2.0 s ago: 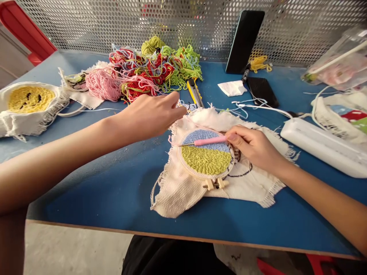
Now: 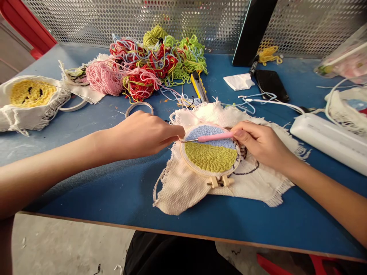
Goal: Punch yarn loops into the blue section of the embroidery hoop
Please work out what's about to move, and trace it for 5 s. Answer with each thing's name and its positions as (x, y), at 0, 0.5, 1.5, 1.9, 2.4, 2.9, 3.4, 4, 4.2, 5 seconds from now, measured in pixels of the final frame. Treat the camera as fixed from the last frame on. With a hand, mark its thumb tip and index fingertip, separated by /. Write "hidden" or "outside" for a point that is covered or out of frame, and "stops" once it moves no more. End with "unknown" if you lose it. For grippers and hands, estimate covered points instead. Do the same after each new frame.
pink punch needle: (212, 137) (214, 135) (220, 133) (220, 135) (220, 133) (220, 134) (220, 134) (221, 133) (221, 133) hidden
right hand: (234, 133)/(232, 141) (236, 128)/(234, 140) (241, 123)/(241, 138) (241, 124)/(241, 139) (241, 122)/(239, 137) (241, 123)/(240, 138) (241, 122)/(241, 138) (242, 118)/(245, 140) (242, 119)/(239, 134) (206, 142)/(195, 141)

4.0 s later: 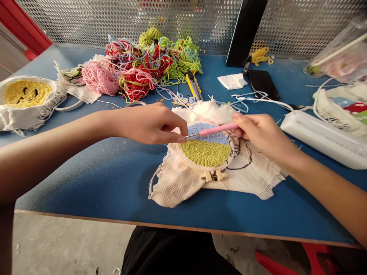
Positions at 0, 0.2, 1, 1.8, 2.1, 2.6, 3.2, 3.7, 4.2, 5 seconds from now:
thin wire needle threader: (110, 103) (110, 108) hidden hidden (94, 120) (108, 134) stops
left hand: (181, 138)/(185, 143) (183, 137)/(184, 141) (177, 129)/(181, 131) (167, 122)/(178, 121) (170, 129)/(178, 127) (177, 136)/(189, 129) (177, 135)/(190, 128) (177, 134)/(189, 128) (176, 134)/(188, 129) (178, 132)/(191, 132)
right hand: (233, 115)/(237, 136) (233, 116)/(231, 131) (199, 138)/(189, 137) (204, 138)/(189, 132) (205, 134)/(192, 129) (204, 135)/(191, 128) (203, 135)/(191, 130) stops

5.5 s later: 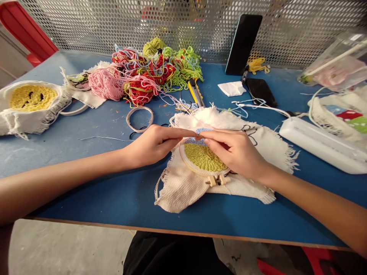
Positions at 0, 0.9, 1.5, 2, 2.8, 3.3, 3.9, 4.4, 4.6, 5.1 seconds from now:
thin wire needle threader: (115, 139) (116, 139) (118, 138) (122, 137) (125, 137) stops
pink yarn strand: hidden hidden (204, 142) (210, 147) (206, 138) stops
left hand: (179, 139)/(195, 135) (185, 136)/(196, 135) (185, 138)/(197, 137) (188, 146)/(202, 145) (191, 143)/(201, 136) (188, 143)/(203, 137) (190, 143)/(204, 136) (190, 143)/(203, 135) (190, 142)/(204, 135) (191, 142)/(201, 137)
right hand: (208, 141)/(195, 135) (207, 141)/(196, 137) (210, 135)/(204, 133) (221, 146)/(218, 150) (212, 142)/(211, 145) (211, 142)/(210, 145) (211, 142)/(209, 145) (211, 142)/(210, 146) (211, 144)/(209, 147) (209, 145)/(207, 146)

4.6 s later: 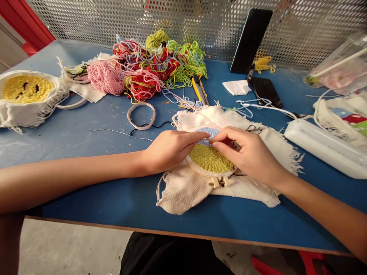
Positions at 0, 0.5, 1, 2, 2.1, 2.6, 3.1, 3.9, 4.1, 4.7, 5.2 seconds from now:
left hand: (194, 142)/(208, 135) (195, 142)/(205, 136) (195, 142)/(199, 137) (191, 145)/(195, 142) (192, 145)/(195, 142) (192, 147)/(196, 145) (193, 142)/(197, 139) (194, 142)/(197, 140) (193, 142)/(197, 139) (193, 143)/(197, 140) (195, 143)/(200, 139)
right hand: (216, 144)/(214, 147) (213, 145)/(211, 146) (213, 142)/(208, 142) (213, 143)/(211, 145) (214, 144)/(212, 145) (221, 140)/(218, 142) (218, 142)/(216, 143) (218, 142)/(217, 142) (218, 142)/(217, 142) (218, 142)/(217, 143) (217, 144)/(216, 139)

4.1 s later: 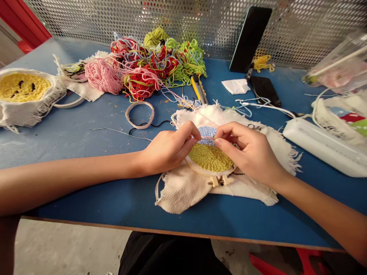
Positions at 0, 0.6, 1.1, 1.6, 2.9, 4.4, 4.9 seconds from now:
pink yarn strand: (208, 138) (208, 138) (209, 139) (208, 139) (209, 139) (213, 135) (218, 132)
left hand: (192, 142)/(196, 139) (192, 142)/(196, 140) (194, 142)/(199, 138) (196, 143)/(200, 140) (191, 141)/(193, 141) (209, 139)/(208, 141) (214, 135)/(212, 135)
right hand: (217, 141)/(216, 142) (217, 141)/(216, 142) (216, 144)/(215, 138) (216, 143)/(214, 141) (219, 134)/(219, 138) (215, 132)/(217, 138) (219, 127)/(220, 135)

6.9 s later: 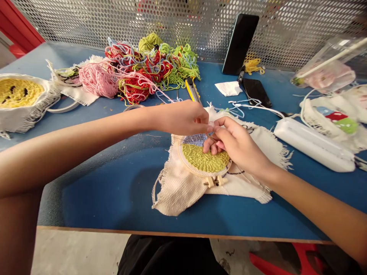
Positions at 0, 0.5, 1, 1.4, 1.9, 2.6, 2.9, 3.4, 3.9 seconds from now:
pink punch needle: (220, 144) (221, 144) hidden hidden hidden (246, 145) (236, 119) (120, 21) (184, 117)
thin wire needle threader: (124, 133) (141, 135) (142, 135) (139, 136) (140, 135) (148, 137) (86, 136) (148, 137) hidden
pink yarn strand: (211, 125) (208, 117) (195, 121) (195, 119) (195, 119) (208, 142) (214, 155) (88, 36) (171, 121)
left hand: (213, 129)/(200, 133) (203, 113)/(199, 113) (183, 111)/(177, 113) (174, 110)/(165, 115) (184, 113)/(178, 114) (208, 91)/(218, 85) (214, 139)/(240, 132) outside/(128, 29) (191, 107)/(189, 114)
right hand: (213, 126)/(214, 131) (214, 126)/(217, 130) (206, 133)/(203, 140) (205, 135)/(208, 147) (203, 135)/(205, 146) (232, 105)/(229, 116) (252, 66)/(249, 72) (228, 107)/(221, 124) (216, 138)/(214, 134)

